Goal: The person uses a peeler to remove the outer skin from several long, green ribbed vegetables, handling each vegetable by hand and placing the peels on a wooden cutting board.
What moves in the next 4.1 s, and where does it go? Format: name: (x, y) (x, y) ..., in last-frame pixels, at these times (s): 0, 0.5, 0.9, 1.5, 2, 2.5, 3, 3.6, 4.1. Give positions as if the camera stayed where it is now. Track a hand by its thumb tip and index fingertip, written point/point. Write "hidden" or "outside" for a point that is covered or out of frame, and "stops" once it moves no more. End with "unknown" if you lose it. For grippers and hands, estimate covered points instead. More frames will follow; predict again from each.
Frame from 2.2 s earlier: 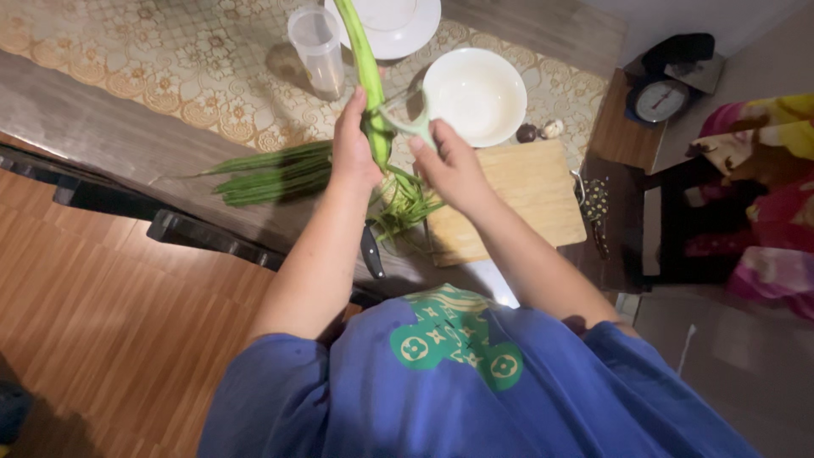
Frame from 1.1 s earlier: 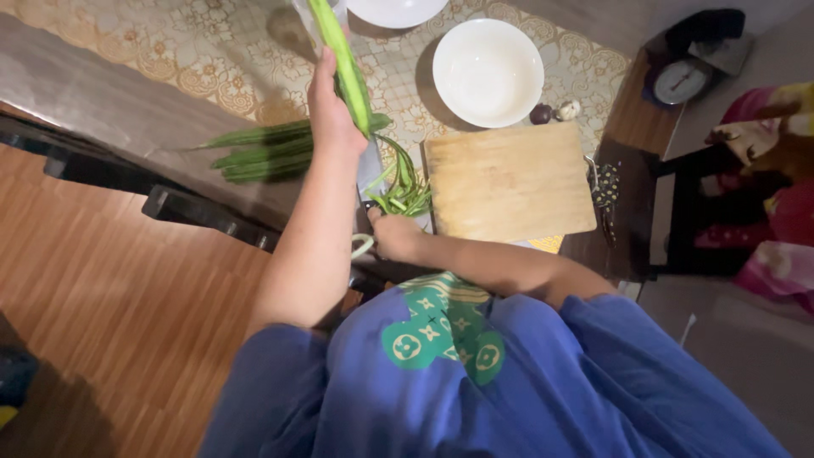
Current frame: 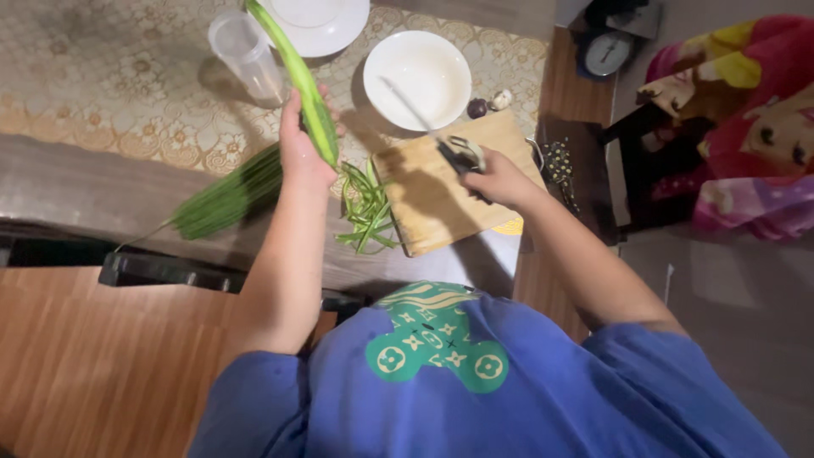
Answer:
partly peeled light green gourd: (299, 79) (306, 86) (310, 83) (312, 82) (305, 86) (272, 86) (264, 100) (233, 111) (294, 84)
pale green Y-shaped peeler: (468, 154) (503, 189) (482, 148) (350, 127) (338, 137) (331, 167) (329, 178) (328, 192) (348, 113)
black-handled cleaver knife: (435, 137) (504, 153) (454, 163) stops
left hand: (292, 90)/(321, 89) (296, 93)/(326, 91) (295, 95)/(329, 84) (303, 101)/(328, 87) (294, 103)/(317, 90) (264, 100)/(288, 85) (247, 103)/(275, 87) (212, 110)/(242, 90) (291, 103)/(299, 95)
right hand: (457, 184)/(457, 181) (503, 196)/(512, 185) (479, 168)/(489, 155) (357, 142)/(362, 150) (345, 154)/(356, 160) (338, 181)/(351, 189) (339, 192)/(344, 207) (344, 202)/(356, 220) (329, 150)/(341, 129)

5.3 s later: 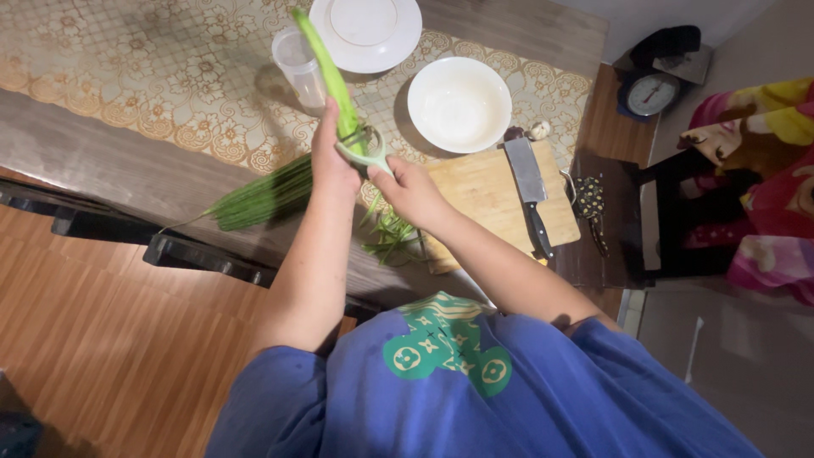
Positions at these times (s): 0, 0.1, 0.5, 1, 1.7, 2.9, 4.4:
partly peeled light green gourd: (333, 83) (322, 86) (294, 98) (339, 81) (318, 82) (304, 88) (319, 95)
pale green Y-shaped peeler: (369, 155) (366, 167) (368, 193) (365, 133) (364, 165) (367, 171) (367, 183)
left hand: (326, 103)/(344, 93) (315, 100)/(339, 92) (277, 97)/(304, 97) (330, 103)/(342, 98) (311, 103)/(326, 99) (291, 94)/(319, 100) (304, 101)/(324, 104)
right hand: (373, 171)/(377, 181) (369, 183)/(376, 190) (372, 205)/(380, 221) (369, 149)/(378, 162) (371, 177)/(372, 180) (375, 189)/(386, 205) (374, 197)/(380, 207)

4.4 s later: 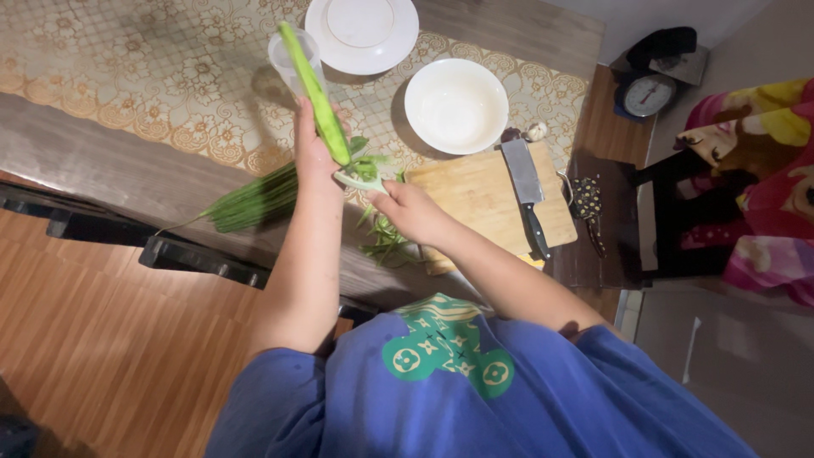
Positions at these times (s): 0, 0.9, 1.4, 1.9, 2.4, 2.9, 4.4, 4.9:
partly peeled light green gourd: (315, 93) (330, 81) (314, 89) (292, 97) (342, 84) (342, 80) (329, 84) (332, 82)
pale green Y-shaped peeler: (364, 182) (356, 134) (355, 165) (361, 186) (367, 126) (366, 123) (361, 144) (358, 141)
left hand: (301, 99)/(321, 102) (322, 100)/(329, 96) (303, 103)/(318, 99) (276, 98)/(301, 102) (326, 107)/(340, 88) (330, 105)/(340, 89) (320, 100)/(331, 99) (325, 98)/(331, 85)
right hand: (371, 196)/(377, 205) (363, 148)/(373, 161) (361, 178)/(368, 188) (371, 200)/(382, 220) (371, 147)/(373, 159) (371, 136)/(379, 155) (368, 162)/(373, 176) (364, 155)/(380, 167)

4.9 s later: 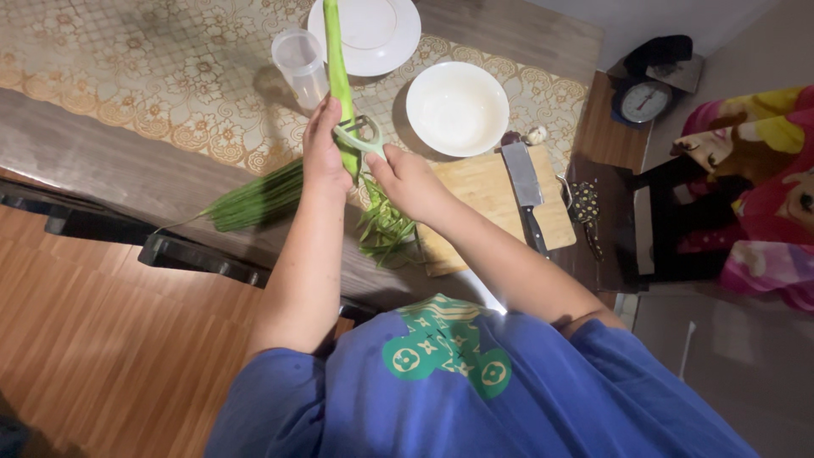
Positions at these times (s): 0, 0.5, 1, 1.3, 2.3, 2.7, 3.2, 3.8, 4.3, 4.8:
partly peeled light green gourd: (340, 84) (318, 80) (325, 87) (341, 86) (310, 90) (297, 102) (333, 88) (324, 85) (329, 82) (338, 89)
pale green Y-shaped peeler: (365, 142) (362, 175) (367, 158) (362, 134) (360, 183) (363, 192) (362, 142) (362, 164) (366, 154) (362, 146)
left hand: (332, 100)/(339, 87) (311, 98)/(329, 100) (312, 100)/(333, 105) (326, 102)/(338, 102) (299, 100)/(320, 97) (281, 104)/(306, 106) (320, 102)/(333, 100) (312, 100)/(328, 99) (316, 100)/(338, 102) (324, 104)/(341, 102)
right hand: (370, 157)/(386, 170) (370, 188)/(379, 196) (377, 173)/(385, 187) (367, 149)/(383, 160) (367, 197)/(375, 202) (377, 202)/(388, 218) (371, 156)/(385, 164) (371, 176)/(386, 187) (376, 170)/(386, 190) (369, 158)/(382, 170)

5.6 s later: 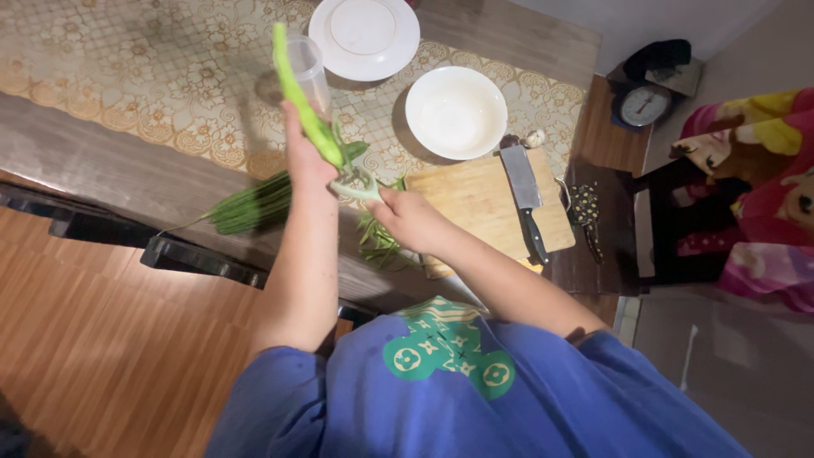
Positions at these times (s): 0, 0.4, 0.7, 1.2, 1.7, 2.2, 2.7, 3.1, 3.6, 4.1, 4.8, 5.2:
partly peeled light green gourd: (299, 100) (329, 91) (331, 94) (310, 95) (340, 93) (327, 96) (295, 93) (332, 92) (325, 90) (313, 88) (331, 93) (304, 89)
pale green Y-shaped peeler: (359, 191) (361, 154) (359, 158) (372, 176) (362, 145) (363, 163) (364, 177) (357, 147) (358, 163) (369, 163) (361, 151) (361, 180)
left hand: (280, 106)/(306, 107) (314, 103)/(333, 103) (317, 104)/(335, 105) (291, 99)/(320, 89) (329, 106)/(345, 95) (318, 106)/(336, 110) (280, 101)/(309, 100) (321, 106)/(335, 103) (317, 103)/(329, 99) (299, 98)/(330, 103) (320, 105)/(337, 102) (295, 102)/(320, 103)
right hand: (370, 204)/(373, 208) (368, 169)/(380, 178) (366, 170)/(380, 179) (384, 188)/(394, 208) (370, 159)/(383, 170) (371, 174)/(381, 187) (377, 193)/(384, 215) (365, 161)/(382, 172) (367, 175)/(383, 188) (378, 180)/(388, 195) (370, 165)/(382, 178) (370, 195)/(384, 206)

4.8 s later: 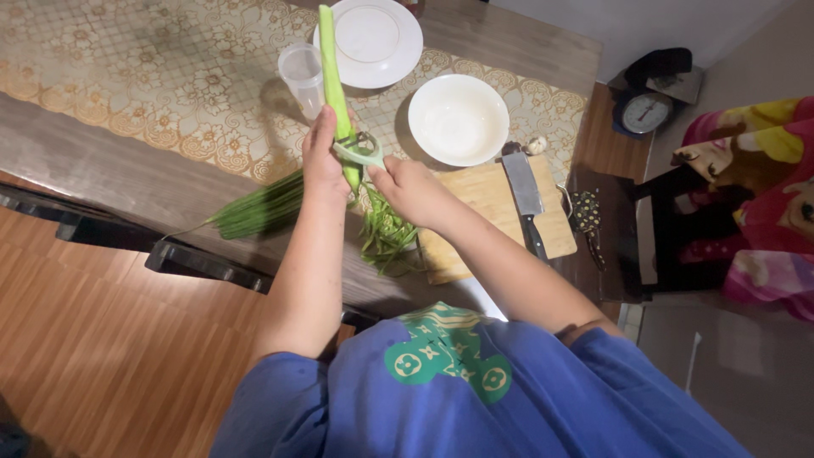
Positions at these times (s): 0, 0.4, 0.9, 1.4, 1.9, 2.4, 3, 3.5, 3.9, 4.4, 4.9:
partly peeled light green gourd: (334, 98) (309, 93) (332, 95) (324, 92) (294, 106) (331, 95) (315, 90) (308, 108) (326, 108) (342, 99) (306, 100)
pale green Y-shaped peeler: (364, 155) (363, 184) (364, 156) (360, 168) (366, 194) (361, 151) (361, 181) (378, 180) (381, 179) (368, 148) (392, 198)
left hand: (324, 109)/(341, 107) (299, 106)/(324, 108) (323, 111)/(331, 98) (315, 107)/(325, 98) (275, 108)/(300, 103) (324, 110)/(339, 97) (307, 105)/(326, 103) (290, 104)/(318, 88) (308, 102)/(341, 87) (328, 106)/(345, 93) (295, 101)/(309, 84)
right hand: (372, 168)/(384, 182) (373, 198)/(386, 209) (373, 171)/(386, 182) (369, 181)/(385, 192) (376, 209)/(388, 218) (367, 167)/(380, 177) (369, 195)/(382, 200) (391, 196)/(392, 216) (385, 200)/(386, 204) (378, 162)/(387, 178) (400, 203)/(403, 211)

